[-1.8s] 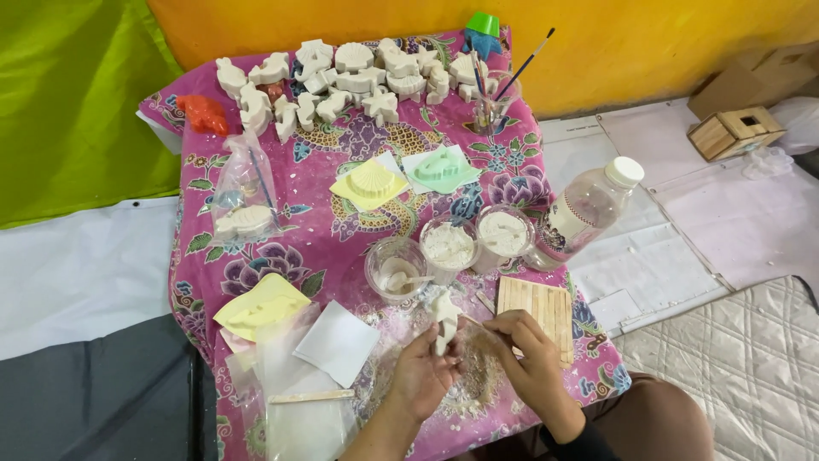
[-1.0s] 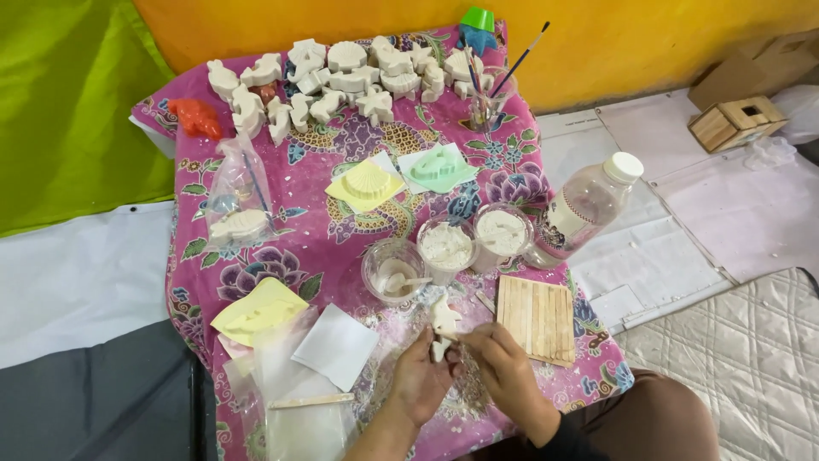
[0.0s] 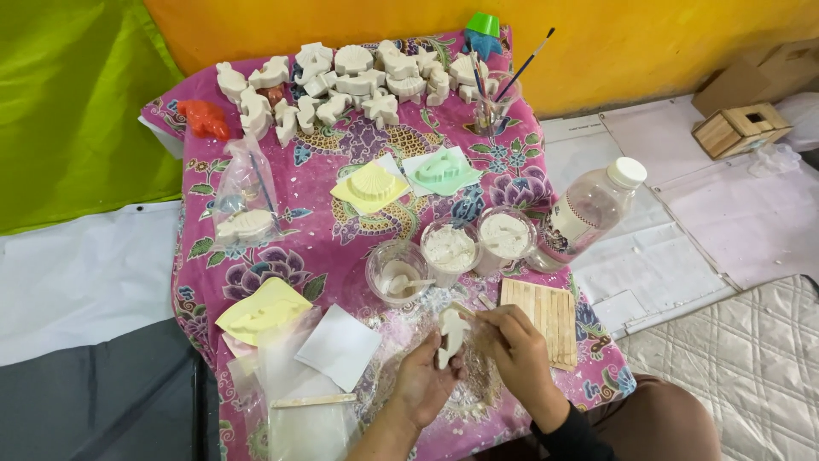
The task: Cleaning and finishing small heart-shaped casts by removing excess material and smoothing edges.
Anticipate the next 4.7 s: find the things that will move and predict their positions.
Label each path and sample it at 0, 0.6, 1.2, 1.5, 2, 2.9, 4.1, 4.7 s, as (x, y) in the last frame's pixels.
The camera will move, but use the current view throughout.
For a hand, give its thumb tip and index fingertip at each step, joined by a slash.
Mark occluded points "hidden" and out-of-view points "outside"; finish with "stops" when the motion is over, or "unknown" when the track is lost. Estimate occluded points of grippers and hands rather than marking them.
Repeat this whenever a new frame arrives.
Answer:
white plaster cast figure: (450, 336) (451, 337) (451, 328) (461, 331) (471, 342) (265, 338) (376, 317) (571, 431)
wooden popsicle stick: (467, 312) (457, 328) (481, 322) (481, 331) stops
clear plastic bag: (303, 388) (303, 388) (303, 388) (303, 388) (303, 388) (301, 381) (327, 276) (444, 365)
left hand: (434, 334)/(455, 333) (438, 335)/(456, 335) (438, 331)/(456, 318) (438, 328)/(459, 307) (379, 355)/(369, 340) (273, 367)/(246, 352) (314, 363)/(241, 353) (427, 388)/(406, 377)
right hand: (481, 331)/(479, 316) (470, 344)/(466, 330) (483, 328)/(481, 311) (458, 350)/(469, 316) (483, 329)/(459, 318) (274, 351)/(257, 331) (364, 329)/(347, 310) (515, 425)/(532, 420)

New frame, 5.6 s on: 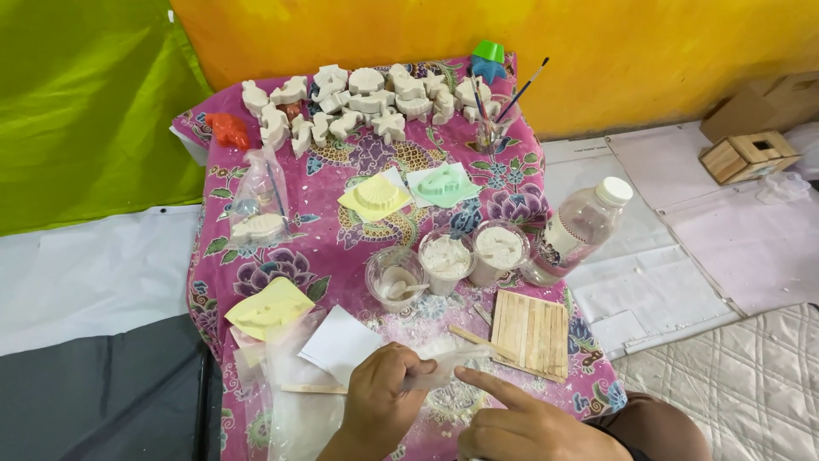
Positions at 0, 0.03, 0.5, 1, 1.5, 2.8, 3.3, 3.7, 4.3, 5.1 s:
white plaster cast figure: hidden hidden hidden hidden (498, 460) (491, 325) (496, 358) (501, 358) (496, 365) (488, 392)
clear plastic bag: (444, 368) (444, 367) (443, 383) (452, 389) (463, 395) (473, 407) (460, 413) (464, 415) (461, 420) (454, 427)
left hand: (437, 379)/(417, 374) (435, 379)/(417, 374) (440, 382)/(429, 375) (456, 402)/(441, 378) (455, 404)/(481, 380) (446, 394)/(448, 390) (448, 389)/(450, 384) (451, 396)/(456, 392) (455, 396)/(467, 387) (462, 388)/(470, 380)
right hand: (476, 454)/(477, 455) (475, 454)/(479, 457) outside outside/(502, 455) outside/(493, 460) (503, 336)/(486, 300) (506, 383)/(498, 349) (510, 384)/(504, 345) (505, 391)/(499, 361) (501, 402)/(486, 371)

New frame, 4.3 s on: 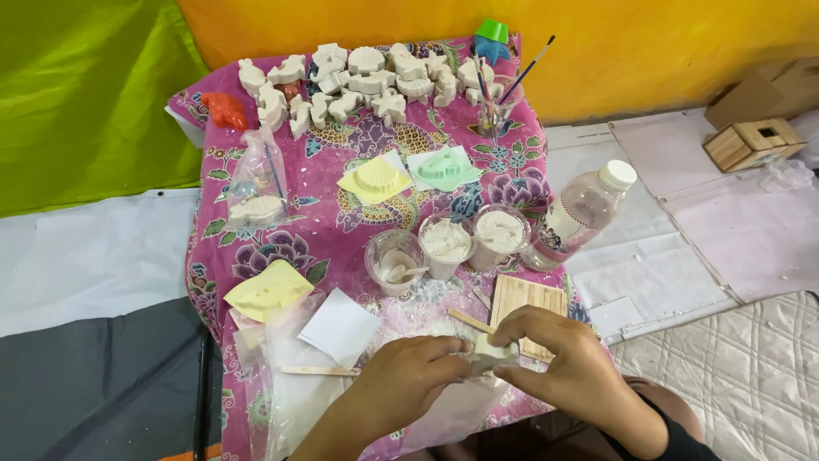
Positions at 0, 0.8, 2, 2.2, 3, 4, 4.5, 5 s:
white plaster cast figure: (494, 351) (485, 377) (484, 371) (493, 390) (475, 370) hidden hidden hidden
clear plastic bag: (458, 403) (451, 411) (480, 413) (499, 418) (468, 394) (455, 395) (454, 392) (454, 380)
left hand: (452, 381)/(464, 372) (459, 372)/(467, 365) (459, 349)/(458, 350) (467, 360)/(464, 364) (455, 355)/(454, 357) (465, 399)/(467, 392) stops
right hand: (502, 376)/(497, 347) (498, 387)/(483, 356) (483, 394)/(468, 350) (494, 399)/(472, 372) (490, 357)/(473, 349) outside unknown

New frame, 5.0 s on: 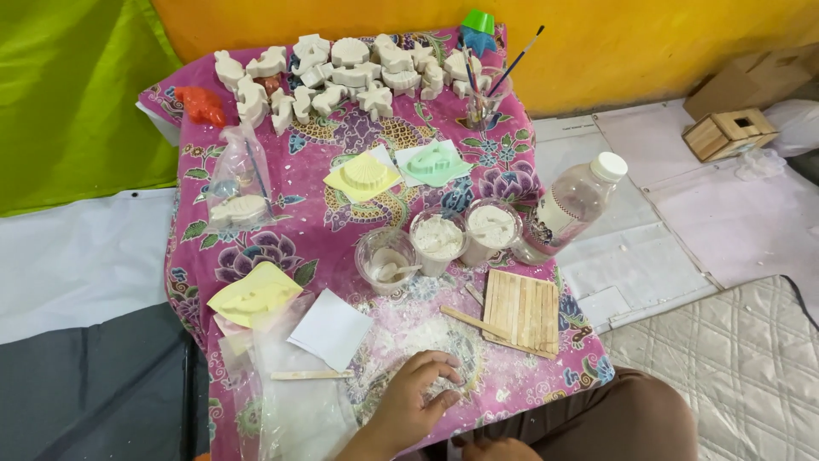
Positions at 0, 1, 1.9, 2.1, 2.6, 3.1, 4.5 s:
white plaster cast figure: hidden (440, 334) (454, 325) (461, 337) (477, 325) (485, 316) (453, 356)
clear plastic bag: (448, 377) (448, 351) (442, 365) (442, 367) (450, 351) (452, 347) (442, 357)
left hand: (457, 397)/(457, 385) (446, 348)/(443, 320) (455, 330)/(437, 313) (441, 322)/(437, 312) (423, 334)/(429, 320) (416, 333)/(412, 339) (441, 325)/(442, 304)
right hand: (475, 458)/(462, 437) (473, 314)/(461, 348) (463, 344)/(456, 306) (472, 341)/(464, 313) (493, 330)/(483, 301) (498, 333)/(488, 305) (448, 308)/(448, 305)

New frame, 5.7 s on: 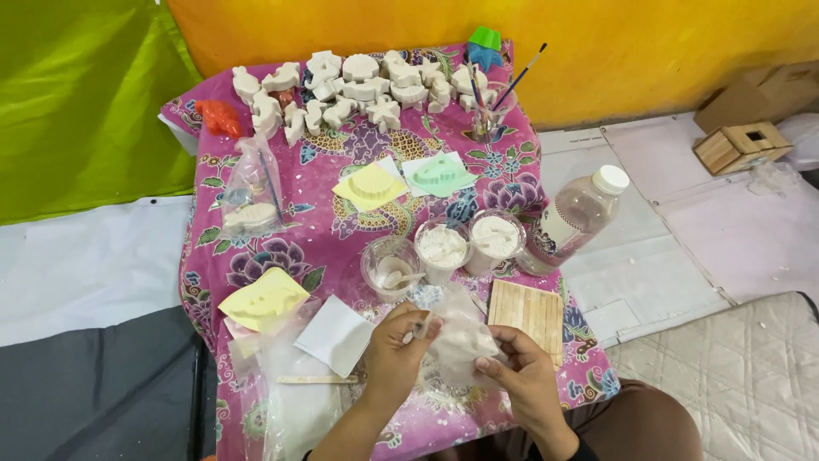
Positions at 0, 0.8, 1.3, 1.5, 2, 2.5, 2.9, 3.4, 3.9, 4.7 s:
white plaster cast figure: (471, 346) (464, 370) (456, 410) (470, 386) (473, 350) (454, 351) (451, 353) (456, 358) (450, 360) (442, 345)
clear plastic bag: (457, 336) (459, 367) (450, 410) (462, 386) (473, 350) (459, 351) stops
left hand: (441, 324)/(443, 330) (450, 349)/(458, 334) (480, 347)/(474, 330) (462, 346)/(447, 300) (433, 356)/(431, 355) (448, 363)/(444, 325) (448, 358)/(448, 328) (445, 351)/(452, 331) (432, 340)/(446, 337) (454, 366)/(450, 333)
right hand: (478, 366)/(483, 332) (462, 394)/(461, 353) (459, 399)/(464, 394) (476, 368)/(476, 367) (489, 342)/(489, 329) (477, 344)/(474, 340) (470, 348)/(468, 336) (478, 338)/(475, 328) (469, 345)/(469, 336) (469, 349)/(490, 351)

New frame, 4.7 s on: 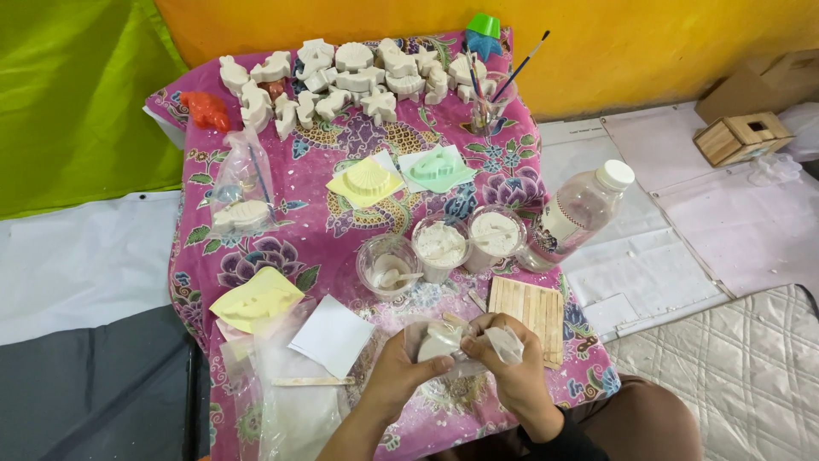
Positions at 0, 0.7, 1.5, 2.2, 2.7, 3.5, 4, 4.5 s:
white plaster cast figure: (439, 343) (417, 330) (397, 319) (392, 333) (395, 331) (417, 345) (405, 353) (393, 333)
clear plastic bag: (457, 348) (460, 321) (440, 302) (443, 310) (443, 310) (438, 325) (438, 328) (440, 310)
left hand: (451, 365)/(447, 330) (423, 338)/(423, 316) (404, 338)/(391, 308) (396, 342)/(399, 317) (400, 343)/(398, 319) (390, 326)/(410, 323) (378, 326)/(395, 323) (399, 342)/(387, 307)
right hand: (466, 347)/(488, 349) (519, 298)/(518, 295) (502, 291)/(508, 270) (524, 280)/(492, 280) (501, 287)/(476, 288) (446, 325)/(441, 315) (443, 326)/(440, 327) (490, 291)/(499, 304)

